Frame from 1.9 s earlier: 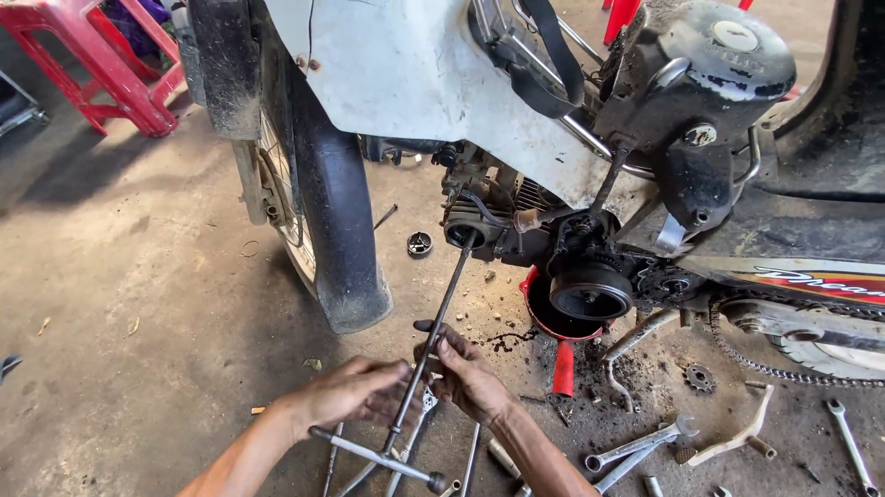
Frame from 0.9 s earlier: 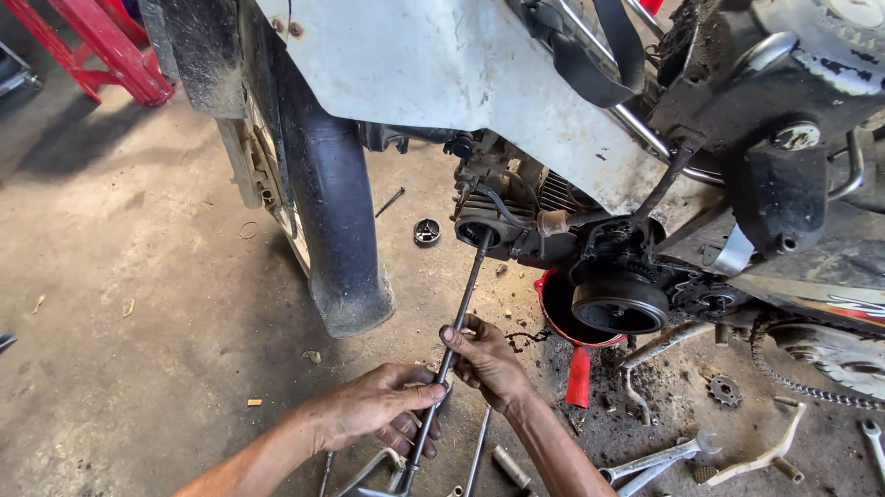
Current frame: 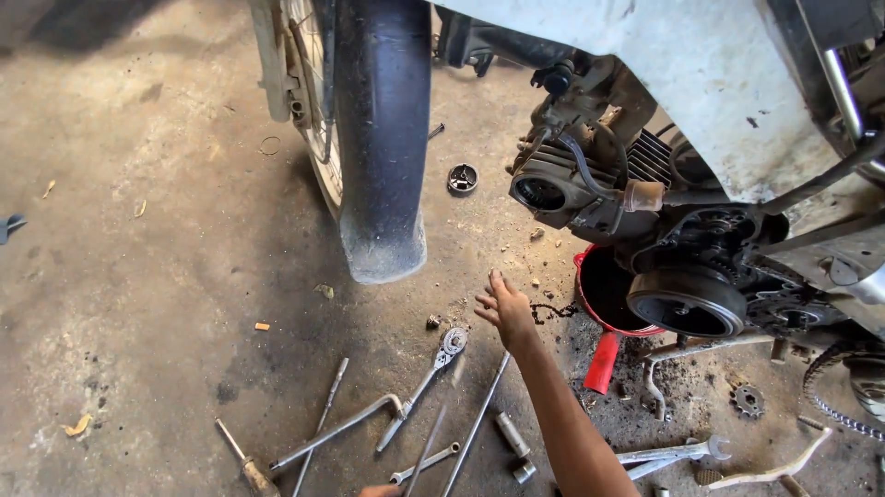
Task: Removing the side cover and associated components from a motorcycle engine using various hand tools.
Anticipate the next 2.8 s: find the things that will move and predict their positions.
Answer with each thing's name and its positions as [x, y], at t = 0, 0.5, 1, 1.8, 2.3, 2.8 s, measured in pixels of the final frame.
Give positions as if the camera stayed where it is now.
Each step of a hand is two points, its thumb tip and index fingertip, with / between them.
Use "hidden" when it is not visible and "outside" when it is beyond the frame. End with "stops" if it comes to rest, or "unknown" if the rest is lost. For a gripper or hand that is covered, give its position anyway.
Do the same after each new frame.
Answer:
dark T-handle socket wrench: [457, 408] [479, 364] [472, 349] [470, 348] [467, 346] [467, 337]
right hand: [494, 268]/[500, 279] [483, 332]/[476, 348] [488, 288]/[482, 302] [439, 383]/[428, 365] [448, 390]/[412, 363] [444, 391]/[413, 362]

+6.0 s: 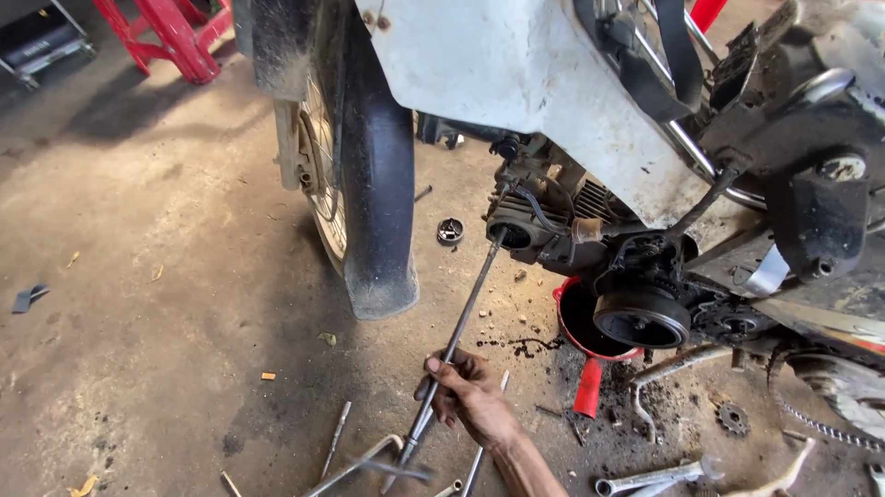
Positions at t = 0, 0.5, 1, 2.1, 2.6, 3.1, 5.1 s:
dark T-handle socket wrench: [451, 351] [452, 347] [459, 362] [509, 451] [536, 456] [530, 459] [519, 419]
silver T-handle socket wrench: [476, 464] [476, 464] [476, 464] [476, 464] [476, 464] [462, 467] [455, 331]
right hand: [433, 368]/[430, 373] [435, 359]/[434, 369] [448, 384]/[431, 373] outside outside/[546, 494] [546, 477]/[555, 479] [563, 482]/[569, 454]

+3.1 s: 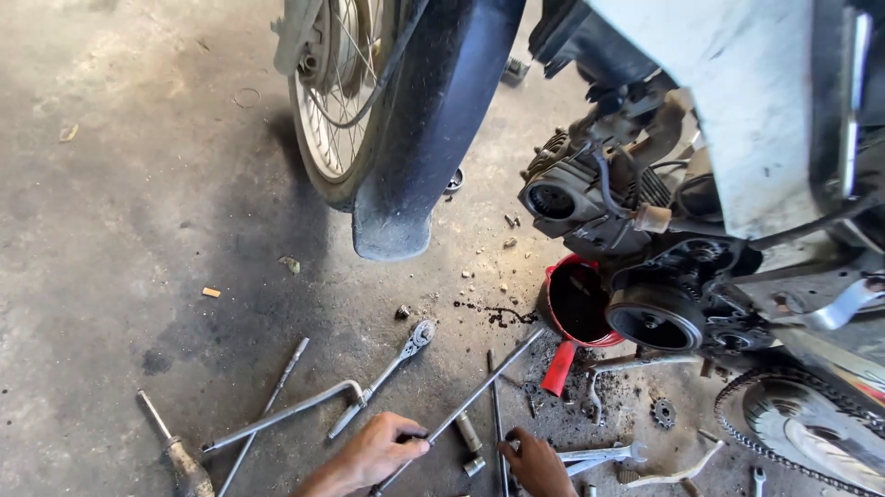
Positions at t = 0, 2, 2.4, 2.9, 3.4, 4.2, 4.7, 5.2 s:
dark T-handle socket wrench: [498, 428] [510, 396] stops
silver T-handle socket wrench: [440, 431] [479, 295] [391, 363] stops
left hand: [427, 447]/[424, 433] [489, 324]/[493, 310] [391, 350]/[385, 334] [554, 222]/[547, 219] [533, 201]/[528, 198] [476, 176]/[525, 209] [490, 183]/[526, 214] [448, 270]/[467, 267]
right hand: [498, 443]/[504, 446] [510, 448]/[518, 423] [511, 237]/[559, 214] [511, 267]/[547, 227] [513, 253]/[550, 209] [513, 250]/[552, 207] [520, 225]/[543, 200] [563, 233]/[550, 211]

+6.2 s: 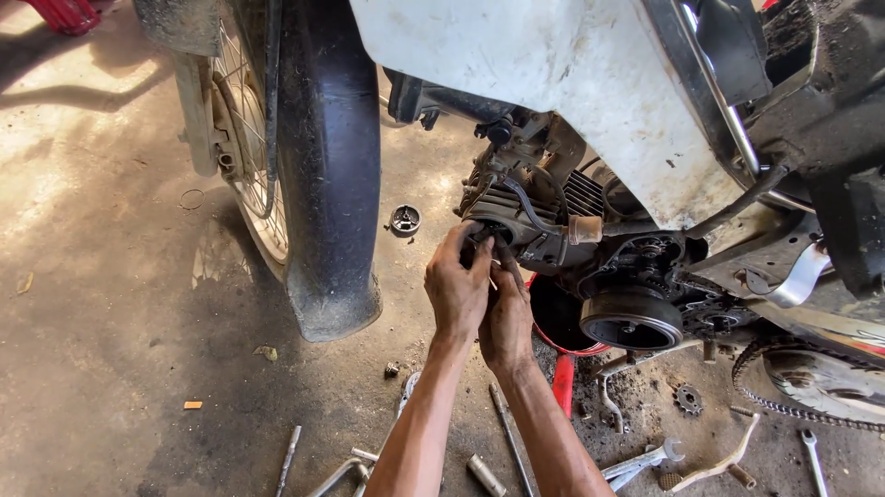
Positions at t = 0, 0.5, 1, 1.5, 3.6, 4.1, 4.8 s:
small combination spanner: outside outside outside outside hidden hidden [461, 297]
round cam sprocket: [483, 236] [435, 289] [421, 256] [451, 188] stops
left hand: [492, 242]/[483, 226] [449, 278]/[449, 275] [407, 265]/[409, 283] [374, 457]/[377, 461] unknown
right hand: [496, 263]/[494, 238] [490, 263]/[484, 242] [471, 263]/[483, 238] [482, 244]/[482, 240] [516, 235]/[519, 216] [620, 302]/[602, 271] [562, 195]/[546, 231]

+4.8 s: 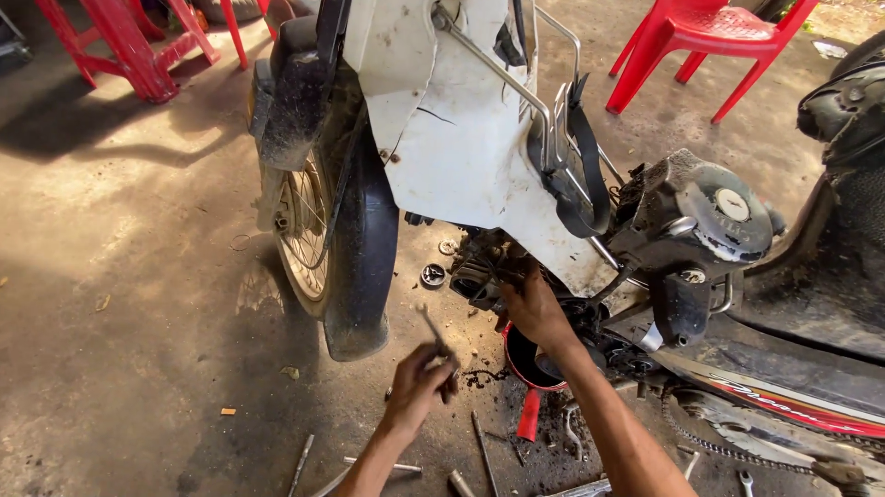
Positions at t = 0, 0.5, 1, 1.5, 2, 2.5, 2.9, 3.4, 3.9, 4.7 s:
small combination spanner: [437, 335] [479, 335] [497, 280] [489, 289] [460, 332] [458, 328] [476, 314] [491, 294] [487, 273] hidden
left hand: [453, 365]/[457, 363] [487, 350]/[486, 354] [483, 294]/[495, 299] [475, 300]/[489, 312] [449, 350]/[462, 358] [445, 345]/[461, 350] [462, 325]/[480, 332] [476, 293]/[490, 308] [478, 275]/[484, 289] [510, 298]/[531, 297]
right hand: [502, 273]/[494, 294] [519, 299]/[511, 273] [524, 304]/[521, 287] [515, 291]/[516, 274] [504, 262]/[505, 274] [507, 264]/[512, 268] [529, 279]/[508, 251] [521, 301]/[524, 282] [504, 293]/[506, 280] [511, 297]/[511, 285]

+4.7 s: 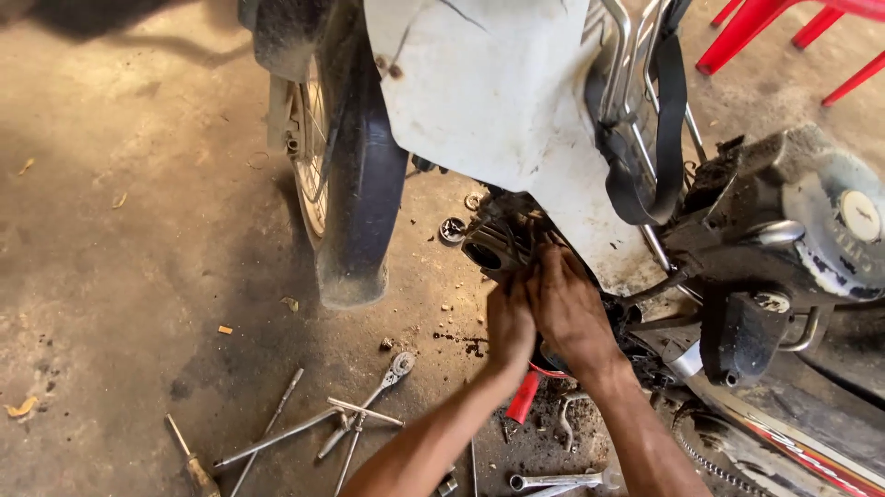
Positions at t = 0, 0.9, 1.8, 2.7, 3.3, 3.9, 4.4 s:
left hand: [526, 281]/[551, 285] [518, 311]/[534, 311] [525, 306]/[545, 310] [489, 277]/[505, 292] [517, 294]/[534, 303] [525, 304]/[543, 299] [524, 306]/[544, 309]
right hand: [527, 280]/[531, 265] [533, 277]/[539, 271] [537, 270]/[533, 251] [537, 274]/[543, 258] [522, 266]/[534, 261] [533, 274]/[534, 264] [538, 265]/[536, 266]

